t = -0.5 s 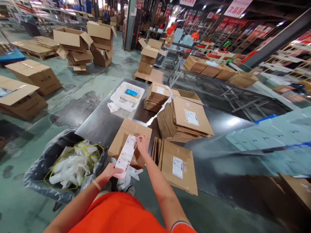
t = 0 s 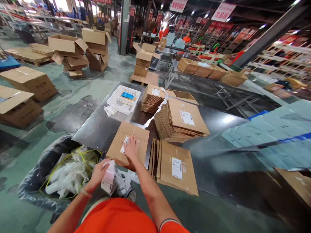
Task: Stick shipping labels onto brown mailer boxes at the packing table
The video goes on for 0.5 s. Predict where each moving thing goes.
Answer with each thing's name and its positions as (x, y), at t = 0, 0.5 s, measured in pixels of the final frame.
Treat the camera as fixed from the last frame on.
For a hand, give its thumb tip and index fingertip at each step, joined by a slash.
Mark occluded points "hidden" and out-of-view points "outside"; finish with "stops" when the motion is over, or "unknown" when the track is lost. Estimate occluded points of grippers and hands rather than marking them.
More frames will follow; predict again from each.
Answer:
flat brown mailer box: (128, 145) (159, 160)
strip of shipping labels: (108, 177) (123, 178)
white shipping label: (125, 145) (160, 162)
left hand: (111, 165)/(110, 163) (128, 174)/(125, 172)
right hand: (126, 143)/(130, 137) (180, 169)/(176, 169)

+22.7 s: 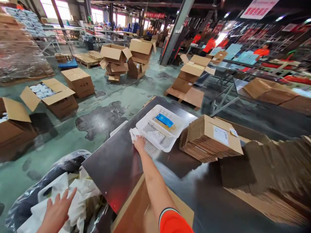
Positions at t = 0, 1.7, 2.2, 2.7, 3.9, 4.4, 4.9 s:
stack of flat brown mailer boxes: (146, 210) (146, 210) (146, 210) (146, 210) (146, 210) outside outside
white shipping label: hidden (114, 153) (111, 156) (111, 160) stops
white shipping label: hidden (130, 153) (129, 159) (124, 167) stops
white shipping label: (150, 148) (150, 148) (150, 148) (145, 161) (132, 159) (133, 163) (133, 163)
left hand: (58, 216)/(75, 190) (116, 157)/(116, 156) (114, 161)/(114, 157) (107, 167)/(106, 158) (129, 160)/(133, 158) unknown
right hand: (134, 140)/(136, 136) (127, 159)/(130, 159) (128, 162)/(130, 162) (149, 157)/(149, 155) (148, 167)/(153, 165) unknown

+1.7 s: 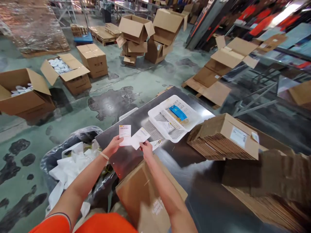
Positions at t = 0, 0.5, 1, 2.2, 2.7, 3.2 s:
stack of flat brown mailer boxes: (148, 197) (148, 197) (148, 197) (148, 197) (144, 211) (139, 227)
white shipping label: (125, 135) (122, 136) (121, 140) stops
white shipping label: (140, 137) (138, 142) (133, 148) stops
white shipping label: (156, 144) (156, 144) (152, 147) (141, 143) (141, 146) (141, 146)
left hand: (127, 138)/(126, 137) (124, 141)/(124, 138) (117, 145)/(116, 137) (137, 143)/(142, 142) unknown
right hand: (136, 141)/(138, 142) (137, 144)/(138, 145) (156, 144)/(156, 143) (156, 151)/(160, 151) unknown

